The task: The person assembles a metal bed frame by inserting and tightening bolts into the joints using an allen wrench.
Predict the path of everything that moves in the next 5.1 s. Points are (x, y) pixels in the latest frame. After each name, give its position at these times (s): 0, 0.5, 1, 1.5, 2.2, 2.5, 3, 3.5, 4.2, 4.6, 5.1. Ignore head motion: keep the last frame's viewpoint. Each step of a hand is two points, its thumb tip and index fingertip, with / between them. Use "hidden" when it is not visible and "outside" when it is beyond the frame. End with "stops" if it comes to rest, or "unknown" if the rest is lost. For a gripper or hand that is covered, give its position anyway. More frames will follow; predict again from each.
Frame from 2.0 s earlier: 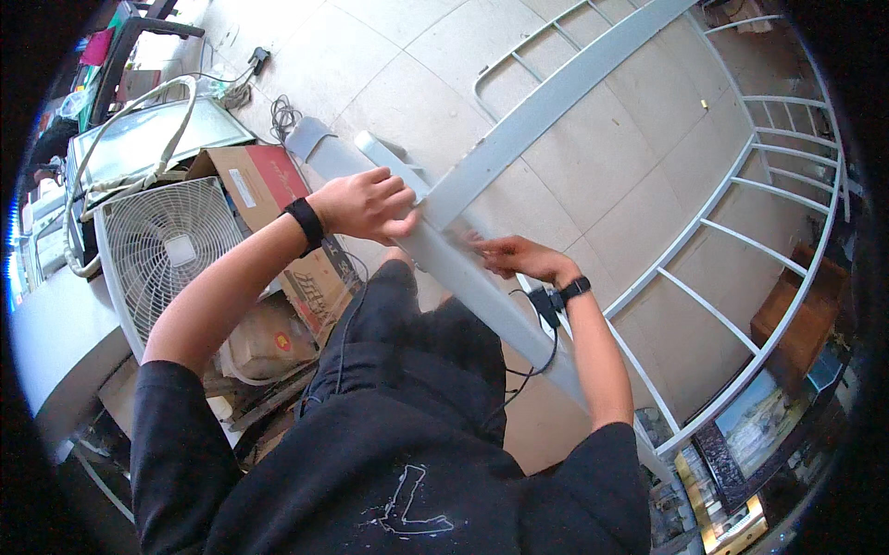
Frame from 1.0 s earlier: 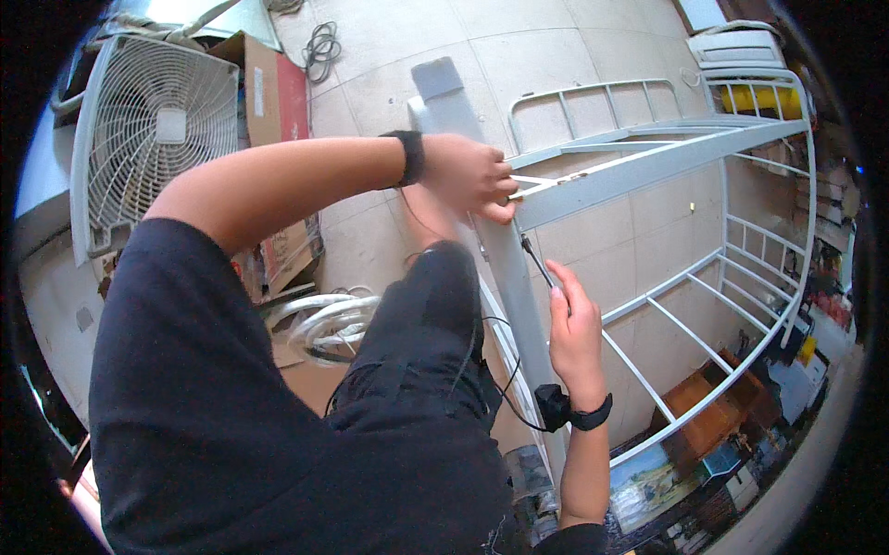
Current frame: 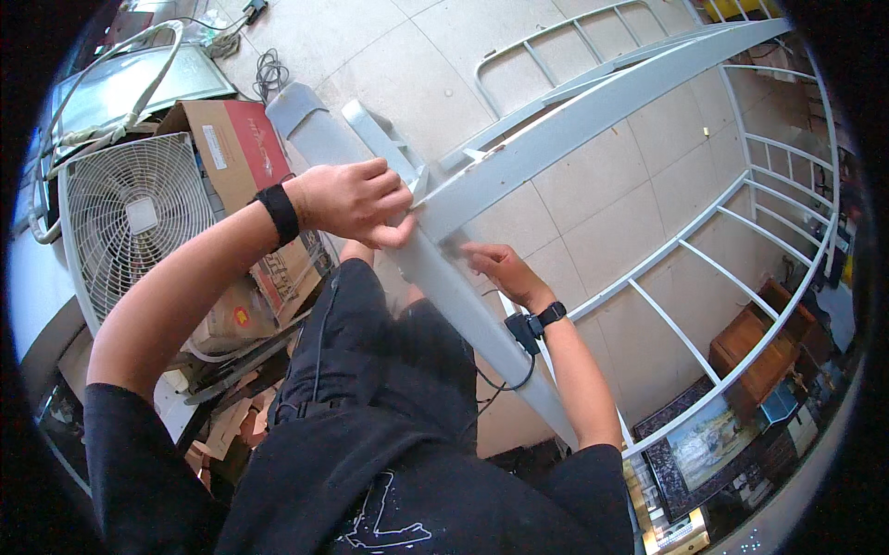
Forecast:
dark metal open-end wrench: (463, 251) (459, 254) (489, 303) (466, 283) (504, 255) (448, 252) (424, 258) (418, 281) (425, 277) (433, 275) (444, 276)
left hand: (386, 203)/(408, 214) (388, 205)/(407, 212) (391, 201)/(410, 210) (398, 209)/(415, 213) (389, 200)/(413, 212) (383, 199)/(404, 218) (370, 201)/(400, 217) stops
right hand: (470, 259)/(455, 250) (468, 261)/(453, 252) (485, 327)/(480, 280) (461, 302)/(469, 294) (503, 234)/(509, 253) (447, 235)/(451, 249) (423, 221)/(413, 227) (405, 254)/(395, 238) (426, 238)/(417, 246) (436, 242)/(432, 265) (450, 249)/(440, 262)

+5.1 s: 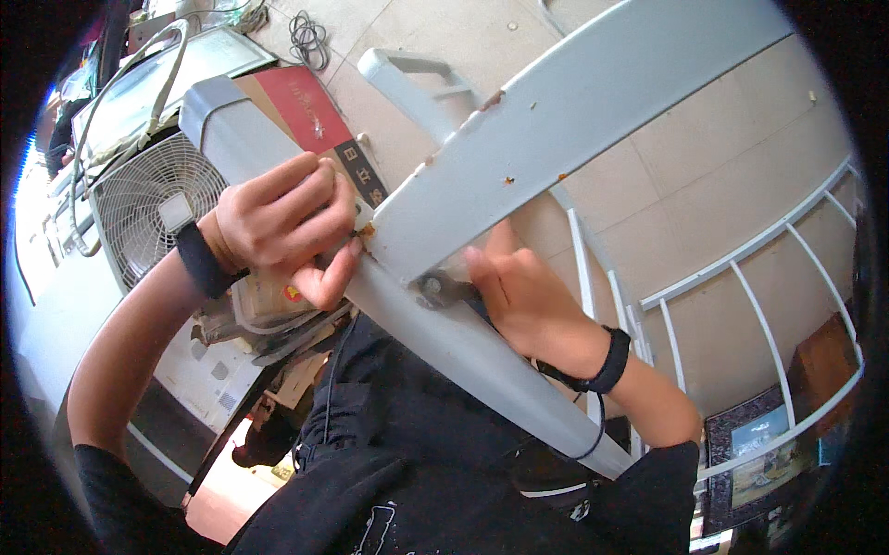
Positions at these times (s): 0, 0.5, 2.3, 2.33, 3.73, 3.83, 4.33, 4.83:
dark metal open-end wrench: (469, 294) (484, 371) (469, 301) (472, 291) (521, 263) (495, 271) (484, 290) (512, 337)
left hand: (341, 211)/(357, 245) (372, 210)/(380, 232) (350, 225)/(352, 246) (350, 222)/(352, 244) (365, 211)/(367, 234) (361, 213)/(364, 236) (360, 220)/(361, 236) (384, 218)/(381, 235)
right hand: (473, 260)/(471, 268) (464, 423)/(466, 362) (479, 271)/(486, 279) (481, 270)/(489, 281) (532, 251)/(544, 262) (506, 250)/(514, 260) (485, 271)/(496, 287) (498, 370)/(523, 336)

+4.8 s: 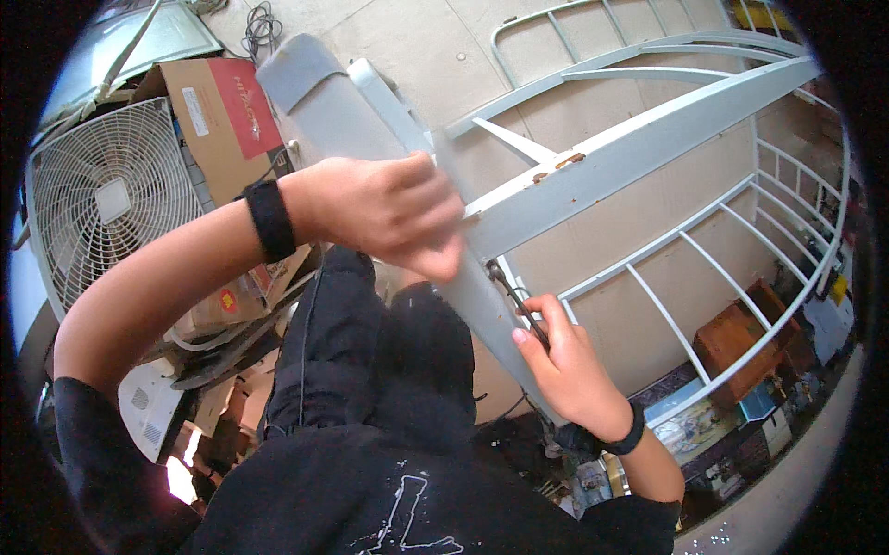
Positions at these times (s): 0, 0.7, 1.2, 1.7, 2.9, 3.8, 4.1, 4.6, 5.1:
dark metal open-end wrench: (522, 308) (562, 317) (485, 273) (489, 279) (549, 323) (487, 286) (505, 298) (543, 304) (504, 273)
left hand: (429, 214)/(445, 226) (427, 208)/(444, 219) (405, 214)/(439, 232) (411, 217)/(441, 231) (429, 216)/(448, 228) (411, 228)/(435, 237) (423, 216)/(438, 226) (465, 238)/(463, 234) (418, 214)/(441, 230)
right hand: (520, 331)/(526, 308) (576, 320)/(580, 326) (497, 251)/(473, 254) (486, 268)/(475, 265) (548, 329)/(560, 332) (486, 296)/(479, 277) (506, 308)/(515, 327) (544, 327)/(562, 347) (508, 271)/(508, 272)

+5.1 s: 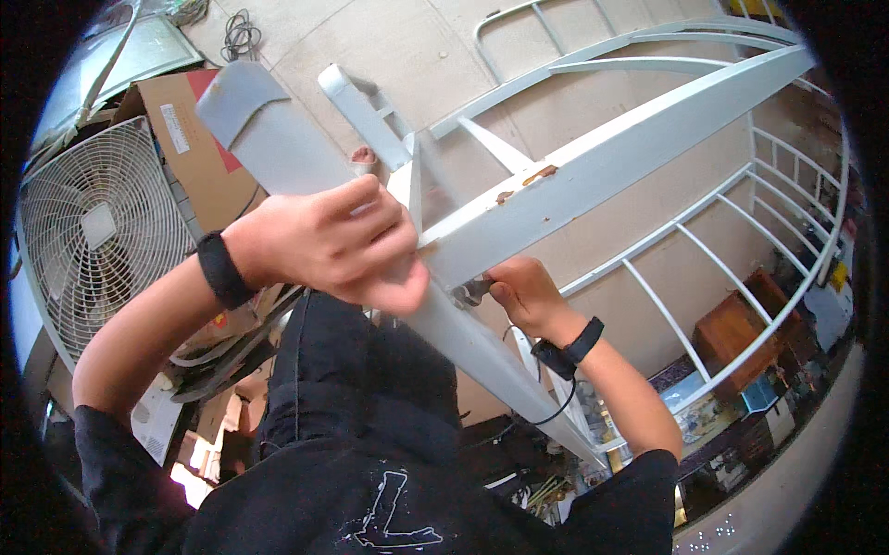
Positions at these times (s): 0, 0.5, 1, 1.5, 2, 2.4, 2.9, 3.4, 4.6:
dark metal open-end wrench: (483, 287) (468, 295) (463, 307) (458, 321) (454, 319) (470, 306) (503, 312) (491, 300) (497, 279)
silver metal wrench: (364, 210) (348, 215) (343, 221) (329, 215) (324, 215) (345, 219) hidden hidden (379, 213)
left hand: (381, 238)/(404, 255) (380, 244)/(403, 259) (381, 248)/(405, 262) (361, 260)/(379, 254) (358, 263)/(381, 257) (377, 251)/(405, 263) (412, 250)/(418, 260) (425, 246)/(432, 253) (336, 156)/(332, 175)
right hand: (485, 288)/(489, 284) (466, 300)/(457, 292) (465, 281)/(449, 266) (456, 286)/(436, 273) (453, 286)/(437, 279) (471, 296)/(470, 300) (499, 315)/(510, 339) (433, 343)/(502, 304) (460, 320)/(503, 284)

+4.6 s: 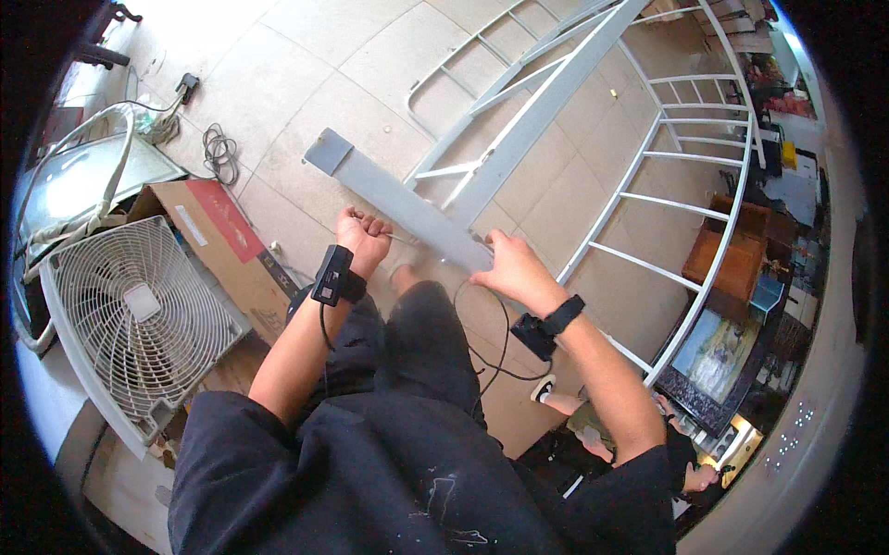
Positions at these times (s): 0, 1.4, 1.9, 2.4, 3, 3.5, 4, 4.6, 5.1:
dark metal open-end wrench: (486, 240) (481, 254) (486, 255) (489, 252) (490, 257) (510, 248) (445, 252) (454, 251) (461, 247)
silver metal wrench: (393, 236) (376, 246) hidden hidden hidden (421, 254) stops
left hand: (352, 206)/(355, 217) (323, 216)/(333, 229) (337, 206)/(348, 219) (369, 221)/(384, 242) (390, 215)/(397, 239) (362, 220)/(375, 243) (359, 205)/(375, 240) stops
right hand: (473, 275)/(491, 243) (492, 259)/(500, 274) (491, 259)/(506, 274) (495, 257)/(504, 264) (497, 264)/(494, 274) (514, 240)/(520, 253) (456, 251)/(451, 250) (456, 248)/(458, 261) (465, 255)/(461, 250)

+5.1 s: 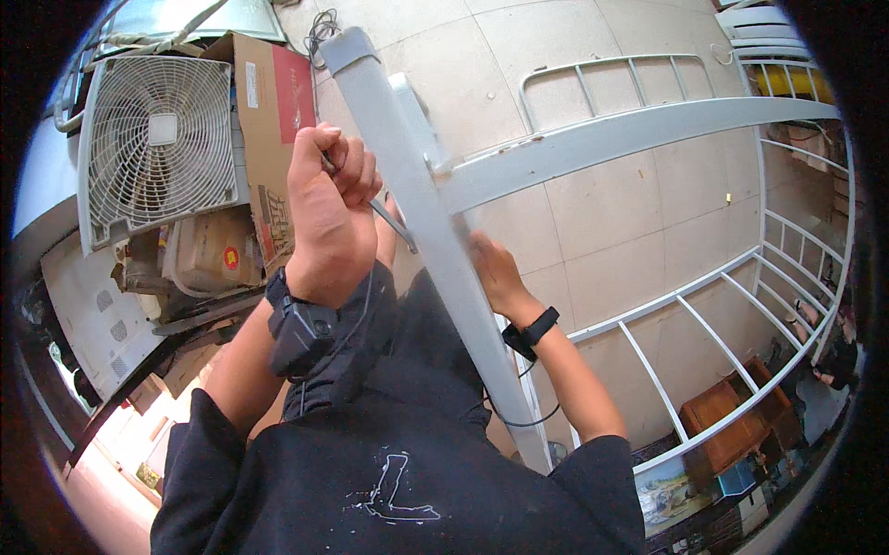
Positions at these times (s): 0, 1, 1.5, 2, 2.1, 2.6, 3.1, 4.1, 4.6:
dark metal open-end wrench: (466, 239) (483, 241) (517, 248) (486, 251) (483, 248) (510, 276) (504, 271) (506, 256) (499, 253)
silver metal wrench: (376, 207) (373, 219) (372, 225) (364, 330) (362, 310) (358, 228) hidden hidden hidden
left hand: (332, 123)/(327, 167) (360, 129)/(355, 171) (329, 150)/(332, 195) (393, 322)/(375, 340) (340, 280)/(330, 312) (301, 156)/(309, 202) (355, 100)/(353, 145) (363, 99)/(386, 129) (355, 151)/(368, 198)
right hand: (465, 250)/(467, 242) (489, 249)/(494, 279) (524, 248)/(530, 283) (491, 248)/(492, 263) (489, 253)/(490, 266) (506, 287)/(509, 302) (505, 283)/(508, 300) (505, 270)/(503, 283) (500, 270)/(498, 282)

